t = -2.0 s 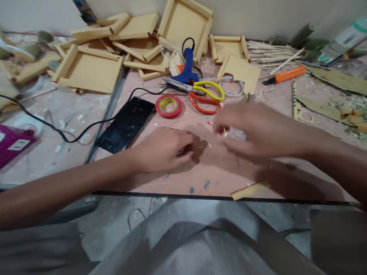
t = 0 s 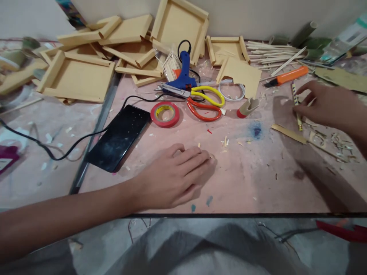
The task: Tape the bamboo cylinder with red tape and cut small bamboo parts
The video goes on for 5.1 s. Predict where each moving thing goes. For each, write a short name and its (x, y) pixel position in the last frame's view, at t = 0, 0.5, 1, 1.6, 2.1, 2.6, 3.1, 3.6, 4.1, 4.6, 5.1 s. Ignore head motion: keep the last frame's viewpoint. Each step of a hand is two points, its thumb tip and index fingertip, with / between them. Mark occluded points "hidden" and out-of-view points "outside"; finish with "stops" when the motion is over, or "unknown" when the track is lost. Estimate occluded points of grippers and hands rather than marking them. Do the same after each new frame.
yellow pencil with purple dots: (296, 105) (280, 129) (252, 170) (242, 150) (250, 137) (242, 133) (245, 137) (246, 140) (247, 140) (246, 140) (244, 140)
left hand: (201, 182)/(212, 162) (205, 177)/(211, 156) (199, 176)/(209, 161) (198, 170)/(202, 163) (198, 176)/(206, 167) (198, 176)/(211, 155) (198, 175)/(210, 157) (197, 176)/(210, 157) (196, 174)/(210, 154) stops

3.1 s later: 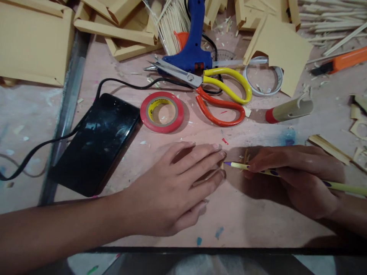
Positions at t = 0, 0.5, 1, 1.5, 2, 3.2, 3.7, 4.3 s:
right hand: (272, 163)/(255, 175) (268, 165)/(251, 175) (267, 164)/(249, 173) (265, 168)/(247, 179) stops

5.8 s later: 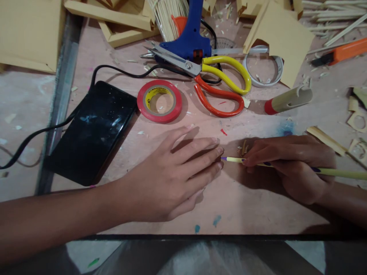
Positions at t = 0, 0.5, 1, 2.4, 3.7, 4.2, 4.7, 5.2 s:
yellow pencil with purple dots: (295, 167) (295, 167) (301, 169) (304, 167) (314, 210) (278, 190) (293, 185) (312, 179)
left hand: (205, 193)/(222, 169) (205, 193)/(222, 169) (206, 191)/(223, 169) (202, 188)/(221, 165) (194, 164)/(209, 153) (198, 173)/(211, 159) (201, 187)/(221, 170) (201, 189)/(218, 172)
right hand: (263, 157)/(247, 170) (263, 157)/(247, 169) (264, 158)/(246, 168) (265, 155)/(245, 164) (285, 217)/(243, 181) (242, 176)/(231, 167) unknown

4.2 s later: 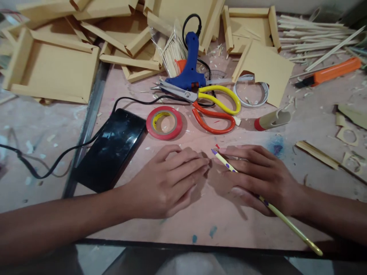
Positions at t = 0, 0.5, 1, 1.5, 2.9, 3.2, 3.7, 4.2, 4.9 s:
yellow pencil with purple dots: (265, 202) (276, 197) (290, 192) (278, 184) stops
left hand: (195, 185)/(207, 172) (197, 198)/(215, 182) (197, 199)/(213, 183) stops

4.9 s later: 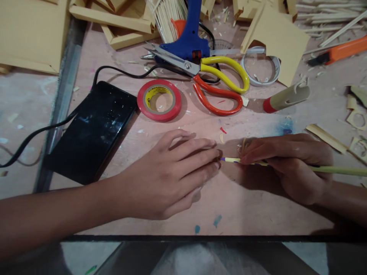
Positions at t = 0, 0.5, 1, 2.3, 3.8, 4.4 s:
yellow pencil with purple dots: (292, 167) (293, 165) (294, 167) (295, 167) hidden (259, 168)
left hand: (203, 189)/(220, 168) (200, 191)/(222, 171) (201, 190)/(220, 173) (200, 192)/(220, 174) (193, 179)/(204, 171) (195, 155)/(199, 148)

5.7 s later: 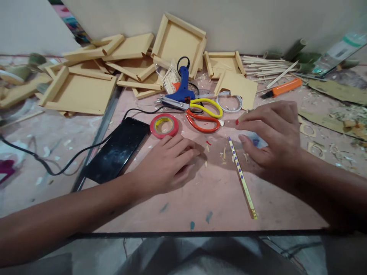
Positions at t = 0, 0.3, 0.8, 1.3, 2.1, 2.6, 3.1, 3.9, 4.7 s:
yellow pencil with purple dots: (243, 177) (243, 177) (243, 177) (243, 177) (243, 177) (243, 177) (259, 172) (264, 174) (264, 174)
white tape roll: (229, 102) (229, 102) (229, 102) (252, 91) (248, 101) (243, 115) (194, 116) (211, 139) (202, 144)
notched tan cardboard sheet: (239, 89) (239, 89) (239, 89) (266, 61) (250, 78) stops
left hand: (192, 162)/(201, 157) (193, 166)/(203, 151) (194, 149)/(203, 136) (212, 130)/(217, 109) (217, 118)/(220, 105) (220, 130)/(216, 126) (202, 136)/(196, 143) (205, 164)/(203, 167) (209, 167)/(209, 170)
right hand: (240, 134)/(237, 130) (251, 110)/(251, 105) (254, 109)/(247, 105) (258, 88)/(258, 89) unknown

